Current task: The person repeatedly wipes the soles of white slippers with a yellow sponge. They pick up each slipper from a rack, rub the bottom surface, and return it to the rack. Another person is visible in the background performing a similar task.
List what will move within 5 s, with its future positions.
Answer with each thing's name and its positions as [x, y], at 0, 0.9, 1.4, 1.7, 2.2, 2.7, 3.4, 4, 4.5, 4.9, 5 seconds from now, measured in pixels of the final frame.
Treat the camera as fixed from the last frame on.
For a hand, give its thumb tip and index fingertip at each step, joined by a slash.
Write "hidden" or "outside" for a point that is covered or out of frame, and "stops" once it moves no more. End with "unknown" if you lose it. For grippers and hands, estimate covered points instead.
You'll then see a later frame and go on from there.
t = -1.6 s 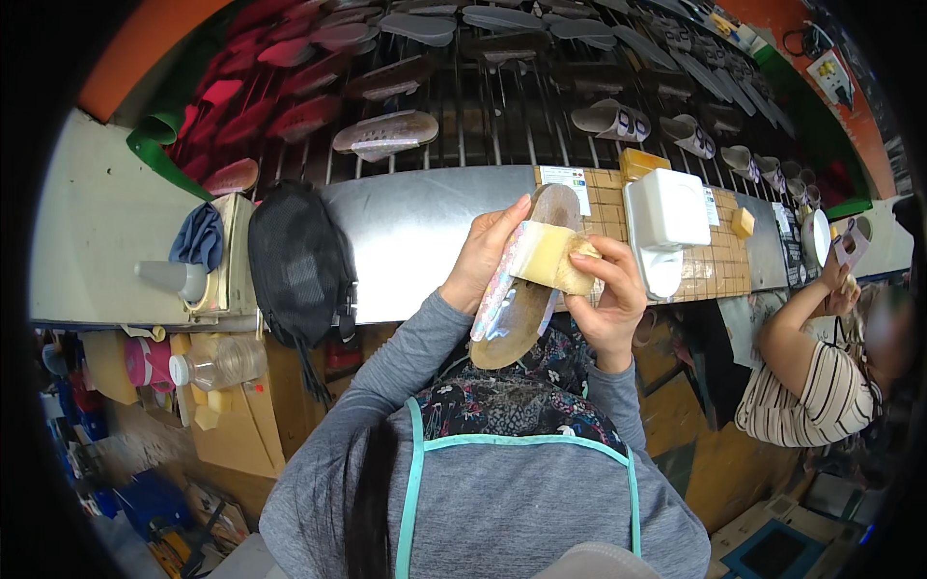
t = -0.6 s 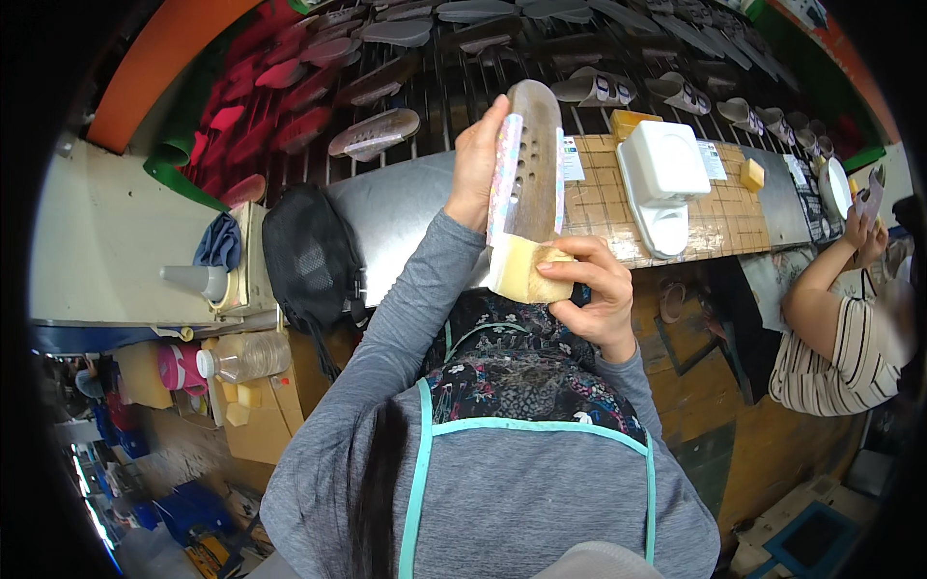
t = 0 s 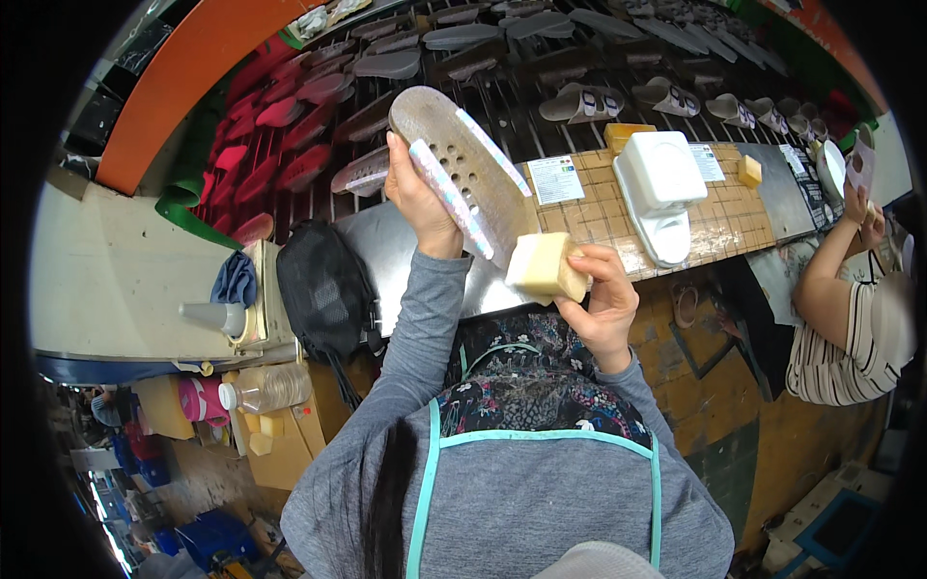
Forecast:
yellow sponge: [547, 266] [488, 232] [495, 252] [542, 250] [603, 195] [572, 276] [617, 259] [674, 286] [690, 275] [658, 260] [650, 263]
white buckled slipper with tan sole: [463, 177] [447, 205] [462, 182] [470, 192] [548, 209] [453, 145] hidden hidden [393, 143] stops
white buckled slipper with tan sole: [582, 104] [582, 104] [582, 104] [582, 104] [582, 104] [582, 104] [583, 105] [583, 105] [553, 240] [530, 200] [525, 223]
left hand: [385, 141]/[425, 130] [386, 163]/[435, 142] [396, 144]/[434, 135] [407, 146]/[445, 138] [513, 142]/[537, 176] [410, 124]/[427, 126] [399, 136]/[387, 142] [532, 99]/[513, 100] [521, 298]/[522, 269] [456, 214]/[498, 207] [464, 227]/[506, 223]
right hand: [557, 296]/[568, 258] [513, 259]/[496, 223] [516, 285]/[500, 249] [552, 281]/[554, 244] [606, 231]/[627, 192] [579, 297]/[583, 264] [609, 284]/[624, 254] [665, 304]/[683, 283] [685, 296]/[700, 276] [661, 276]/[670, 252] [653, 273]/[662, 251]

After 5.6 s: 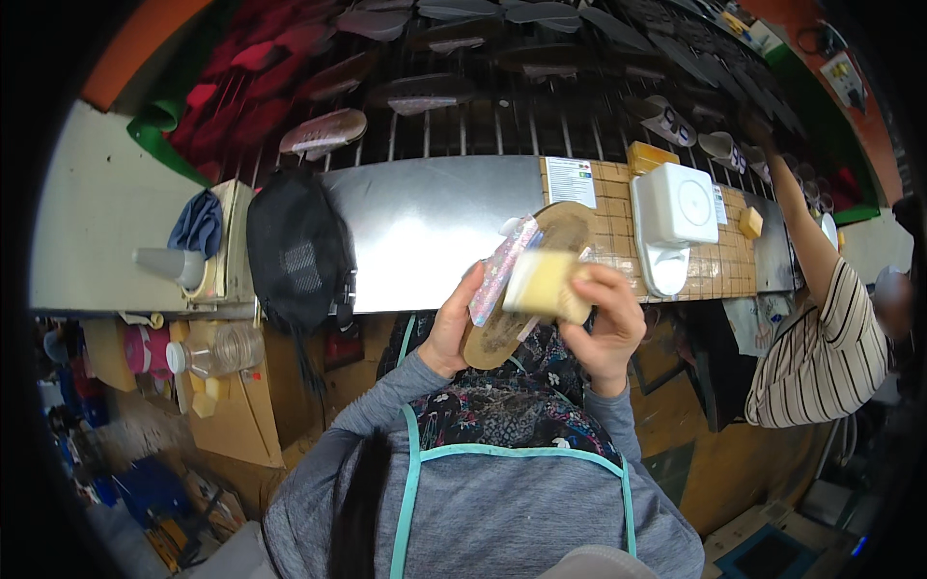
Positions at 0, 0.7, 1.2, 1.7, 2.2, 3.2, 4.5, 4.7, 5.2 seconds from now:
yellow sponge: [547, 285] [542, 278] [543, 283] [521, 281] [559, 275] [636, 297] [569, 250] [553, 253] [536, 282]
white buckled slipper with tan sole: [521, 282] [532, 254] [523, 174] [506, 175] [468, 177] [505, 181] [527, 275] [519, 275] [539, 209]
left hand: [472, 262]/[518, 256] [488, 228]/[531, 229] [472, 183]/[521, 165] [435, 185]/[501, 161] [403, 192]/[456, 166] [368, 212]/[400, 162] [524, 202]/[548, 216] [520, 202]/[543, 219] [525, 127]/[547, 150]
right hand: [564, 317]/[565, 280] [558, 312]/[556, 278] [544, 319]/[567, 276] [522, 318]/[537, 288] [543, 294]/[575, 269] [630, 318]/[634, 302] [583, 285]/[591, 250] [572, 288]/[573, 252] [558, 311]/[549, 284]

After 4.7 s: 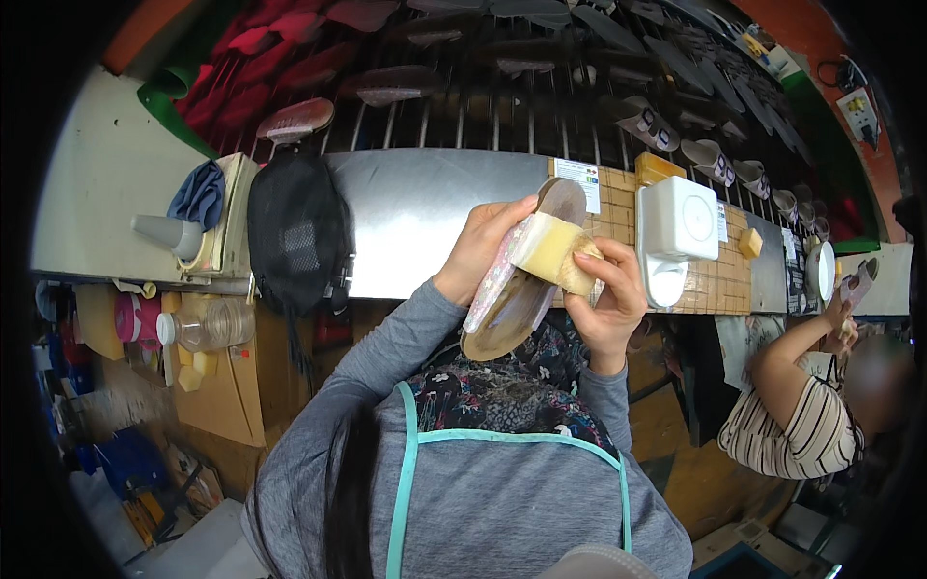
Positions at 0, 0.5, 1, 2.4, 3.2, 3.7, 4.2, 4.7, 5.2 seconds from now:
yellow sponge: [555, 253] [535, 281] [544, 283] [561, 283] [533, 257] [602, 284] [675, 321] [671, 310] [661, 272]
white buckled slipper with tan sole: [520, 272] [545, 204] [512, 143] [475, 182] [501, 175] [472, 100] [453, 97] stops
white buckled slipper with tan sole: [647, 124] [647, 124] [647, 124] [647, 124] [647, 124] [647, 124] [659, 127] [690, 227] [664, 226]
left hand: [526, 200]/[547, 219] [540, 126]/[558, 152] [465, 86]/[503, 114] [427, 122]/[489, 109] [482, 101]/[506, 115] [461, 112]/[452, 116] [608, 126]/[595, 98] [565, 213]/[548, 209] [549, 178]/[582, 194]
right hand: [570, 290]/[575, 254] [554, 311]/[548, 283] [556, 316]/[567, 278] [539, 300]/[573, 283] [530, 289]/[545, 257] [595, 304]/[617, 281] [666, 335]/[687, 323] [663, 324]/[683, 312] [655, 303]/[686, 271]

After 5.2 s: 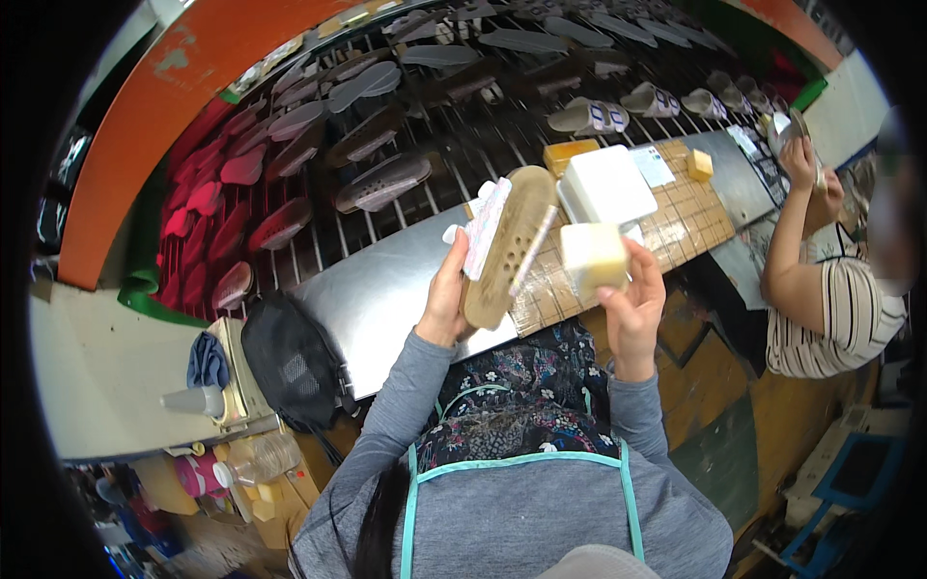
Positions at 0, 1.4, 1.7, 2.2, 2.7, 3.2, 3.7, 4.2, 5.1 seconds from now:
yellow sponge: [594, 259] [488, 299] [487, 302] [467, 307] [479, 308] [456, 315] [637, 289] [662, 266] [474, 295]
white buckled slipper with tan sole: [507, 246] [440, 271] [401, 232] [360, 246] [338, 267] [331, 258] [412, 241] [447, 240] [411, 349]
left hand: [456, 230]/[498, 224] [417, 237]/[473, 216] [394, 221]/[454, 187] [357, 262]/[398, 214] [337, 276]/[366, 234] [333, 266]/[360, 221] [334, 294]/[355, 228] [361, 249]/[398, 209] [432, 260]/[463, 267]
right hand: [602, 291]/[619, 243] [516, 323]/[498, 297] [509, 330]/[503, 294] [482, 335]/[486, 302] [479, 330]/[487, 302] [468, 345]/[463, 311] [639, 302]/[649, 279] [671, 288]/[671, 242] [505, 318]/[482, 286]

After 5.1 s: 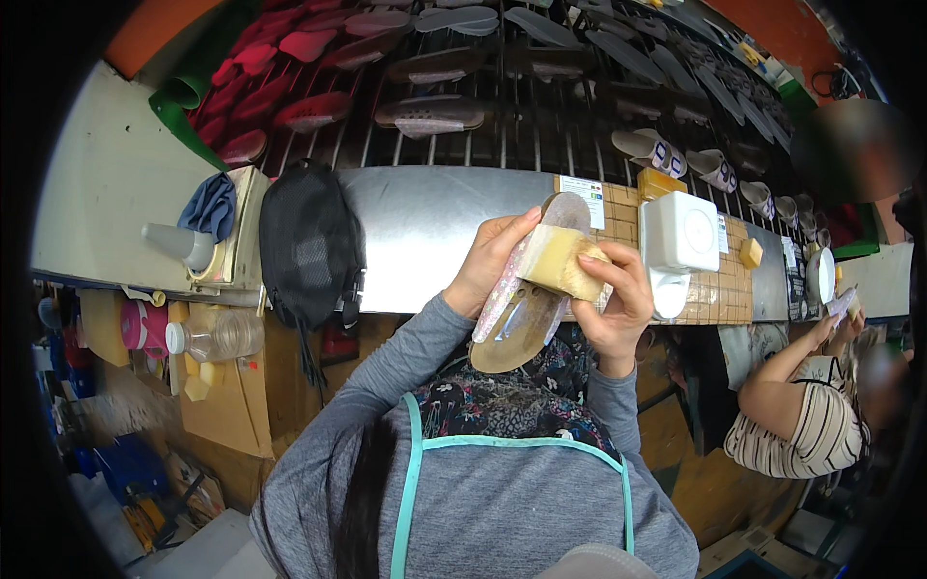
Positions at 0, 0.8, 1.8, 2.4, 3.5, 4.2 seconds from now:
yellow sponge: [563, 262] [557, 295] [572, 278] [523, 265] [570, 303] [566, 287]
white buckled slipper with tan sole: [527, 285] [562, 222] [486, 196] [481, 167] [529, 200] [519, 170]
left hand: [533, 210]/[556, 232] [556, 138]/[574, 160] [424, 144]/[473, 141] [432, 106]/[473, 111] [510, 124]/[537, 136] [476, 118]/[501, 126]
right hand: [576, 297]/[580, 258] [569, 329]/[571, 294] [560, 296]/[594, 277] [524, 303]/[530, 262] [573, 332]/[582, 306] [568, 305]/[586, 275]

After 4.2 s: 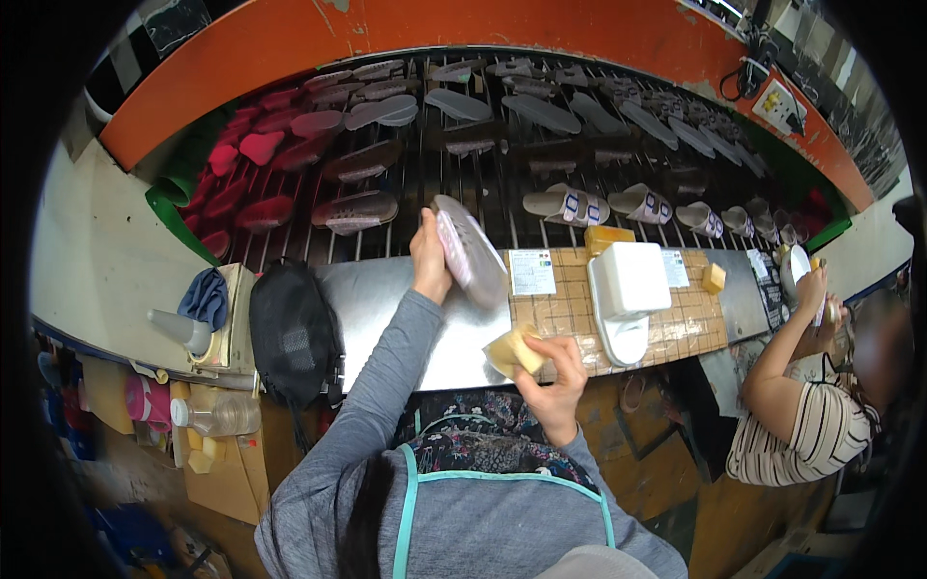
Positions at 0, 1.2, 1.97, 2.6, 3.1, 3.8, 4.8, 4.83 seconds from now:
yellow sponge: [514, 352] [636, 363] [526, 343] [494, 330] [509, 351] [532, 318] [493, 339] [490, 340]
white buckled slipper with tan sole: [469, 252] [451, 190] stops
white buckled slipper with tan sole: [566, 206] [565, 258] [502, 345] [460, 342] [516, 300] [515, 236] [448, 242] [457, 241]
left hand: [425, 209]/[448, 213] [546, 278]/[524, 279] [449, 320]/[499, 313] [426, 321]/[476, 313] [468, 266]/[522, 268] [444, 247]/[495, 225] [398, 246]/[440, 223] [404, 246]/[448, 224]
right hand: [520, 368]/[530, 339] [630, 378]/[647, 360] [540, 378]/[540, 345] [517, 362]/[512, 331] [527, 381]/[520, 353] [527, 357]/[552, 326] [491, 373]/[497, 344] [492, 374]/[496, 346]

